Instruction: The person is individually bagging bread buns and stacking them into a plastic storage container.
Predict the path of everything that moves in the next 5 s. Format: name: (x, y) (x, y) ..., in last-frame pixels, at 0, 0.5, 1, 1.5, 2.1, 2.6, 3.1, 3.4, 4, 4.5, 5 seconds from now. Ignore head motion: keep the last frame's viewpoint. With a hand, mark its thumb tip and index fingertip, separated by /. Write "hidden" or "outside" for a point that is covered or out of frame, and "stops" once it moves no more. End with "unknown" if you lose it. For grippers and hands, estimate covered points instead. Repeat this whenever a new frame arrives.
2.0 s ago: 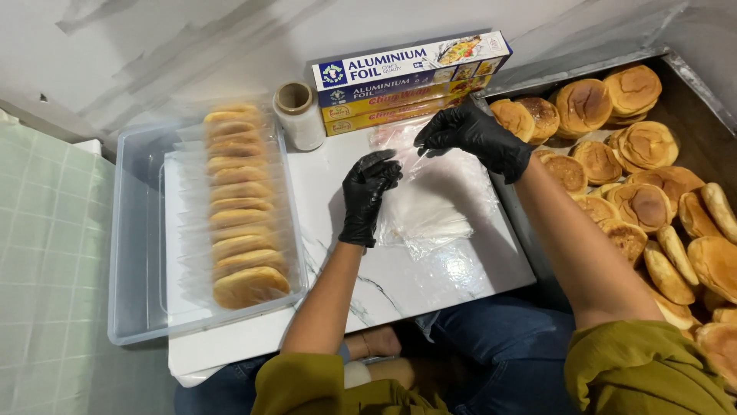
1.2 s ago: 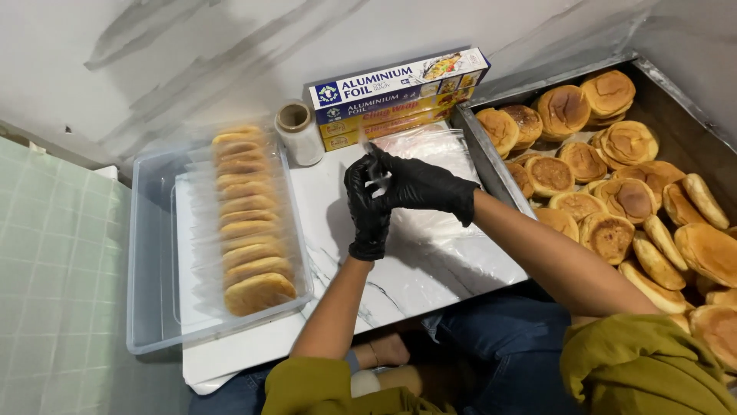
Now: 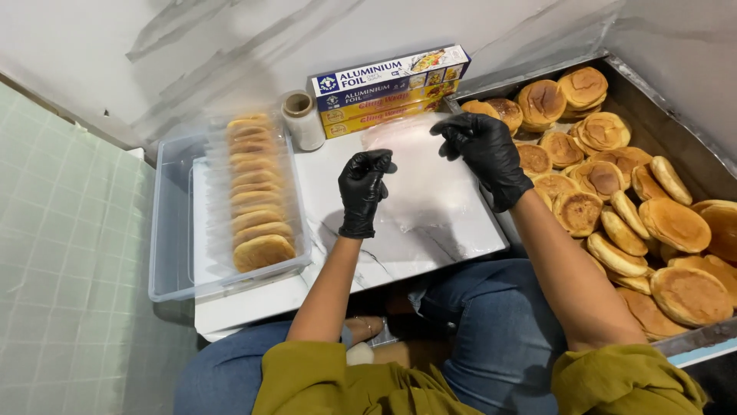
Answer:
clear plastic bag: (415, 173) (401, 193) (400, 192) (409, 194) (425, 197) (427, 186) (422, 179) (423, 165) (426, 159) (424, 161) (415, 168)
left hand: (389, 157)/(384, 150) (367, 186)/(369, 191) (380, 178)/(377, 187) (398, 176)/(403, 190) (410, 182)/(406, 172) (414, 165)/(417, 158) (399, 172)/(366, 132) (400, 162)/(400, 134) (399, 154)/(402, 134) (402, 155)/(403, 137) (398, 146)/(395, 138)
right hand: (443, 130)/(440, 125) (476, 180)/(486, 161) (479, 186)/(484, 171) (476, 180)/(482, 162) (469, 179)/(481, 160) (471, 162)/(479, 147) (475, 163)/(482, 147) (469, 153)/(483, 136) (469, 150)/(482, 136) (469, 150)/(484, 136) (417, 152)/(436, 111)

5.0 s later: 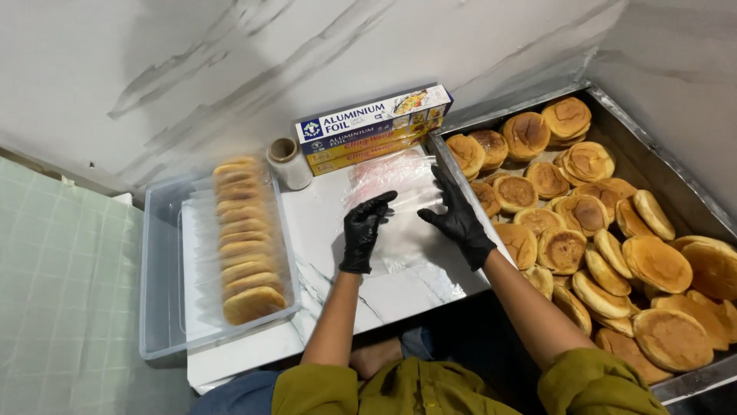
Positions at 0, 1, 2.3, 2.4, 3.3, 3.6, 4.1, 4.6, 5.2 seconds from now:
clear plastic bag: (409, 228) (389, 220) (388, 219) (388, 219) (388, 225) (389, 234) (389, 236) (388, 230) (385, 218)
left hand: (391, 205)/(388, 196) (372, 202)/(363, 192) (358, 202)/(362, 197) (358, 202)/(361, 196) (351, 192)/(362, 202) (373, 212)/(373, 211) (383, 210)/(376, 209) (372, 202)/(371, 207) (364, 195)/(357, 186)
right hand: (411, 212)/(430, 169) (402, 178)/(405, 171) (407, 170)/(403, 172) (409, 171)/(403, 171) (403, 184)/(401, 183) (398, 191)/(397, 189) (394, 199)/(392, 198) (393, 196)/(391, 196) (403, 177)/(400, 178)

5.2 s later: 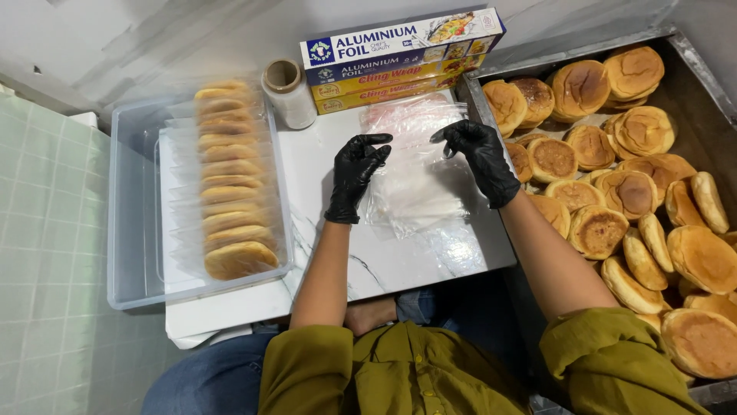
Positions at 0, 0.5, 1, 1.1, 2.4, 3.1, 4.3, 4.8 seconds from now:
left hand: (392, 148)/(384, 137) (393, 146)/(388, 141) (384, 146)/(388, 152) (382, 146)/(383, 147) (391, 153)/(385, 143) (383, 152)/(384, 162) (389, 151)/(383, 163) (397, 151)/(394, 143)
right hand: (443, 131)/(439, 132) (453, 117)/(446, 121) (458, 113)/(456, 120) (457, 113)/(456, 120) (443, 124)/(436, 130) (438, 128)/(435, 128) (441, 135)/(436, 140) (457, 120)/(453, 125)

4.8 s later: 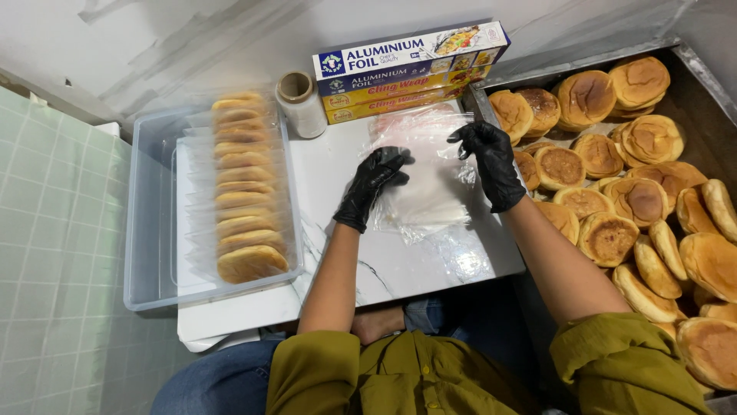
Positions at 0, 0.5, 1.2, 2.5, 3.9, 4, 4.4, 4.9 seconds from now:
left hand: (404, 158)/(402, 150) (403, 161)/(398, 161) (400, 166)/(403, 164) (393, 149)/(400, 163) (386, 147)/(394, 153) (383, 149)/(393, 156) (398, 155)/(402, 162) (397, 157)/(407, 154)
right hand: (463, 128)/(459, 133) (472, 117)/(470, 123) (462, 137)/(456, 140) (467, 132)/(457, 134) (454, 130)/(448, 139) (457, 130)/(449, 139) (464, 130)/(453, 136) (468, 129)/(458, 134)

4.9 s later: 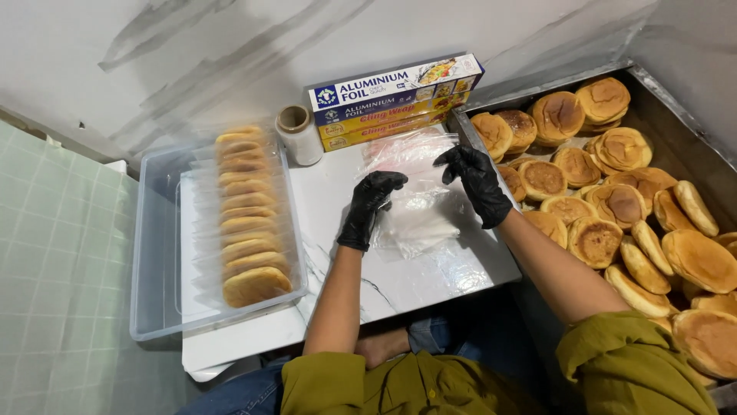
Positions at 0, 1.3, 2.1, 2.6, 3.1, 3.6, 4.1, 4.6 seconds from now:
clear plastic bag: (421, 202) (430, 208) (437, 204) (437, 204) (437, 204) (434, 202) (434, 202) (421, 208)
round golden bun with cracked top: (569, 212) (569, 212) (569, 212) (569, 212) (568, 205) (542, 192) (559, 156) (438, 172)
left hand: (389, 180)/(398, 177) (399, 187)/(400, 192) (407, 187)/(403, 192) (408, 187)/(402, 195) (408, 188)/(401, 196) (398, 187)/(403, 179) (390, 191)/(401, 163) (394, 180)/(412, 182)
right hand: (453, 151)/(444, 156) (502, 125)/(496, 124) (545, 175)/(566, 150) (559, 175)/(570, 156) (556, 193)/(560, 184) (558, 201)/(563, 183) (579, 173)/(585, 153) (465, 164)/(470, 130)

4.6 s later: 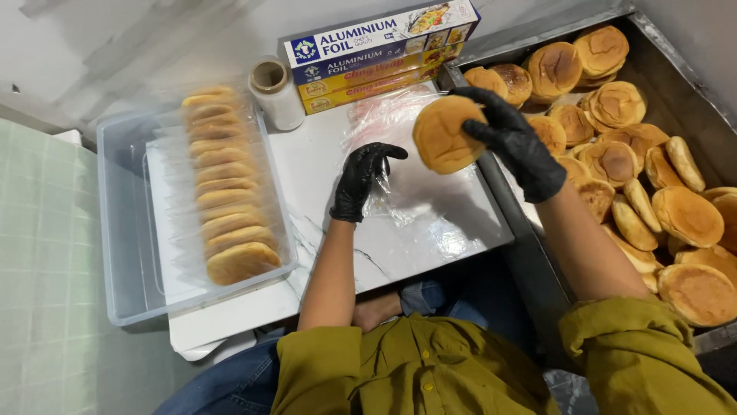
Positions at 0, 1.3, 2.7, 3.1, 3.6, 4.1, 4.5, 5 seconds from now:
round golden bun with cracked top: (449, 134) (395, 150) (386, 148) (384, 147) (387, 149) (400, 143) (391, 151) (442, 101)
left hand: (382, 145)/(401, 146) (384, 142)/(385, 152) (386, 162)/(378, 148) (372, 146)/(377, 160) (386, 145)/(379, 144) (386, 149)/(380, 137) (367, 161)/(376, 147) (390, 157)/(377, 132)
right hand: (460, 125)/(465, 87) (407, 140)/(403, 115) (389, 165)/(384, 112) (396, 150)/(394, 105) (394, 159)/(402, 124) (403, 154)/(413, 134) (394, 157)/(387, 146) (441, 105)/(453, 94)

